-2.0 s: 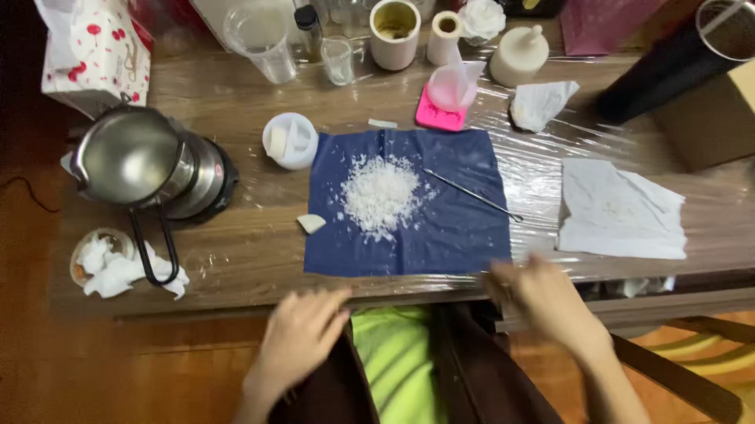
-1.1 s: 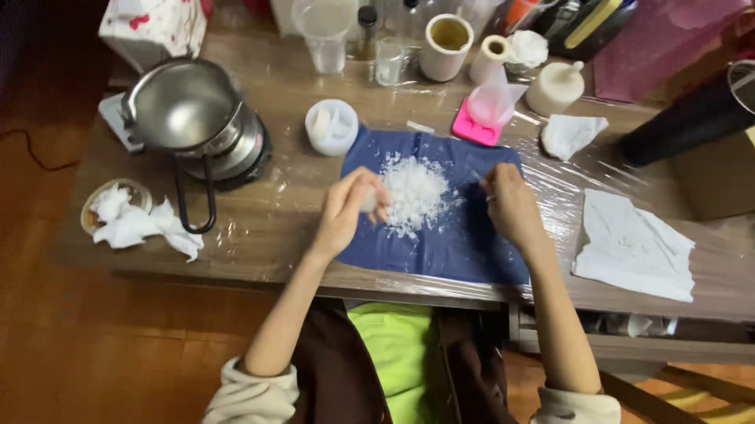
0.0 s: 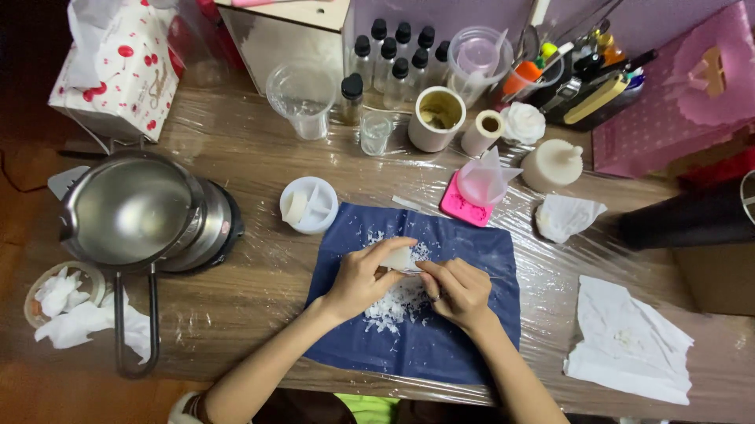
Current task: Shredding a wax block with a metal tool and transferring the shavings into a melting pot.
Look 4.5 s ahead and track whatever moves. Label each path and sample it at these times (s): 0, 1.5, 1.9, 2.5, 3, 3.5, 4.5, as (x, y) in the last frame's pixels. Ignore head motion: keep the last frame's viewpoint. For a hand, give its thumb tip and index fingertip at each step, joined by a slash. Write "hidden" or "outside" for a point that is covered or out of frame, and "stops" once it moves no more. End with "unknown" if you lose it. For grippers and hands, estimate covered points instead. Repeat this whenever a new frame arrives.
white wax block: (398, 259) (399, 267) (395, 266) (393, 268) (380, 257) (383, 265) (379, 270)
left hand: (409, 268)/(415, 239) (419, 281)/(420, 252) (418, 286)/(413, 256) (417, 279)/(413, 257) (406, 273)/(400, 248) (414, 281)/(408, 252) (413, 283)/(400, 264)
right hand: (423, 272)/(419, 269) (417, 283)/(411, 285) (417, 283)/(411, 285) (424, 287)/(413, 280) (426, 276)/(415, 273) (421, 281)/(417, 285) (423, 281)/(421, 281)

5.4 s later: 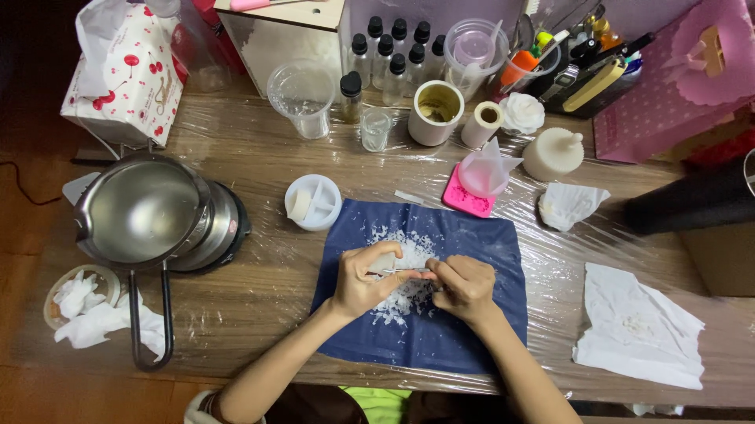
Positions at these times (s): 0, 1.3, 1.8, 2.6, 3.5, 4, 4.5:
white wax block: (381, 263) (378, 264) (377, 252) (379, 249) (374, 240) stops
thin metal carving tool: (428, 271) (436, 264) (446, 257) (449, 260) (440, 263) (439, 265) (445, 263)
left hand: (417, 269)/(400, 258) (417, 260)/(397, 258) (408, 258)/(403, 240) (394, 250)/(392, 239) (385, 242)/(380, 226) (390, 249)/(386, 237) (395, 244)/(387, 233)
right hand: (432, 271)/(429, 271) (432, 264)/(428, 264) (439, 259)/(438, 253) (445, 259)/(440, 256) (429, 260)/(426, 256) (427, 261)/(426, 258) (435, 262)/(433, 258)

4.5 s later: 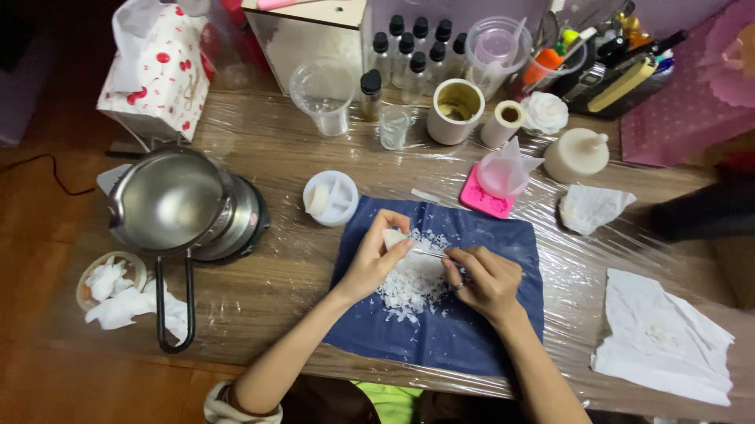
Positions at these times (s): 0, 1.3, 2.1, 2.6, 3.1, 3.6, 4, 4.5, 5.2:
white wax block: (393, 238) (398, 265) (401, 261) (398, 263) (395, 263) (399, 243) (398, 257) (392, 260) (388, 259)
left hand: (409, 240)/(401, 229) (426, 260)/(422, 260) (433, 266)/(428, 251) (435, 267)/(428, 261) (429, 257)/(422, 254) (431, 267)/(420, 226) (427, 261)/(425, 251) (424, 258)/(421, 255) (420, 252)/(415, 253)
right hand: (449, 260)/(447, 256) (441, 265)/(437, 263) (439, 268)/(434, 266) (440, 267)/(437, 263) (437, 264)/(433, 262) (435, 263)/(434, 259) (437, 263)/(435, 261) (436, 261)/(432, 259) (432, 259)/(428, 256)

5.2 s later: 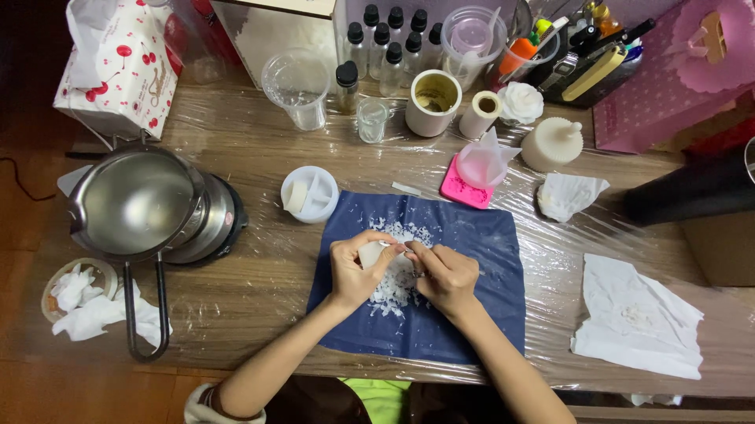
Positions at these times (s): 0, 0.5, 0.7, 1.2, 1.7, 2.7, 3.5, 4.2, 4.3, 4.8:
white wax block: (370, 254) (374, 251) (372, 250) (387, 249) (385, 244) (377, 223) (386, 237) stops
thin metal carving tool: (428, 254) (436, 250) (439, 253) (452, 249) (448, 247) (450, 236) (432, 257) stops
left hand: (403, 246)/(397, 247) (404, 245)/(403, 238) (400, 239)/(402, 240) (403, 253)/(393, 232) (384, 225)/(398, 242) (384, 224)/(391, 216) (411, 258)/(396, 227) (410, 251)/(395, 235) stops
right hand: (414, 252)/(410, 249) (424, 246)/(422, 241) (426, 250)/(426, 244) (443, 245)/(436, 242) (439, 242)/(433, 243) (437, 239)/(435, 231) (416, 258)/(412, 256) stops

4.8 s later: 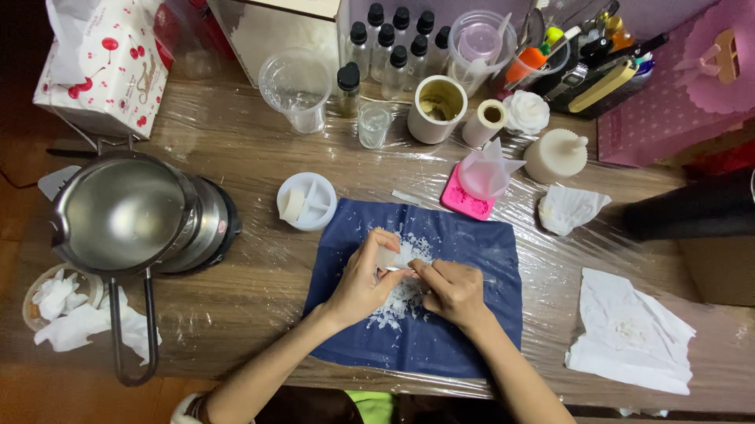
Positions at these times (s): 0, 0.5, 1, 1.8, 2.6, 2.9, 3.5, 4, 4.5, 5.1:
left hand: (408, 265)/(395, 253) (407, 263)/(390, 251) (412, 268)/(389, 251) (414, 276)/(398, 246) (412, 276)/(400, 247) (412, 274)/(404, 245) (411, 269)/(399, 255) (411, 268)/(395, 264) (411, 271)/(399, 251) (416, 283)/(396, 254)

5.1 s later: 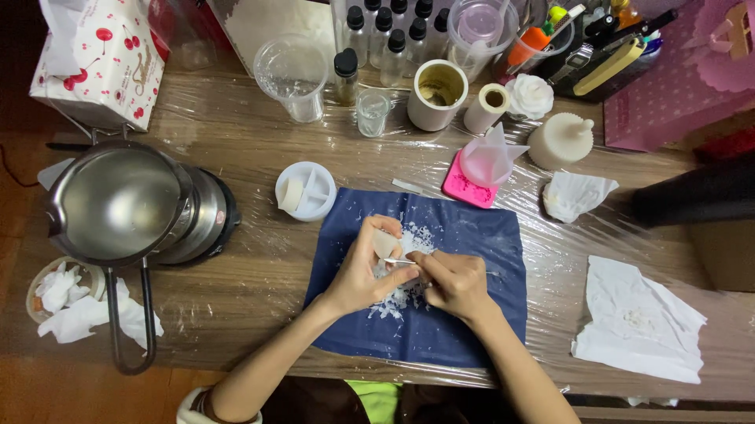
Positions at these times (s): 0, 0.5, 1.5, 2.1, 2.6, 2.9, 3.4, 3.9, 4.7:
white wax block: (385, 244) (389, 251) (385, 254) (380, 259) (375, 247) (386, 246) (384, 242) (401, 242) (389, 251)
thin metal carving tool: (436, 267) (438, 267) (440, 268) (441, 266) (463, 265) (460, 263) (446, 262) (452, 265) (444, 265)
left hand: (415, 272)/(395, 242) (412, 258)/(396, 245) (412, 258)/(392, 249) (411, 267)/(391, 263) (401, 245)/(396, 248) (401, 261)/(400, 240) (395, 240)/(399, 234) (407, 256)/(411, 229) (417, 268)/(405, 247)
right hand: (424, 270)/(415, 264) (422, 267)/(414, 263) (424, 266)/(419, 264) (434, 266)/(425, 264) (434, 263)/(433, 257) (445, 264)/(436, 255) (432, 259)/(427, 257) (432, 259)/(426, 258) (425, 264)/(416, 256)

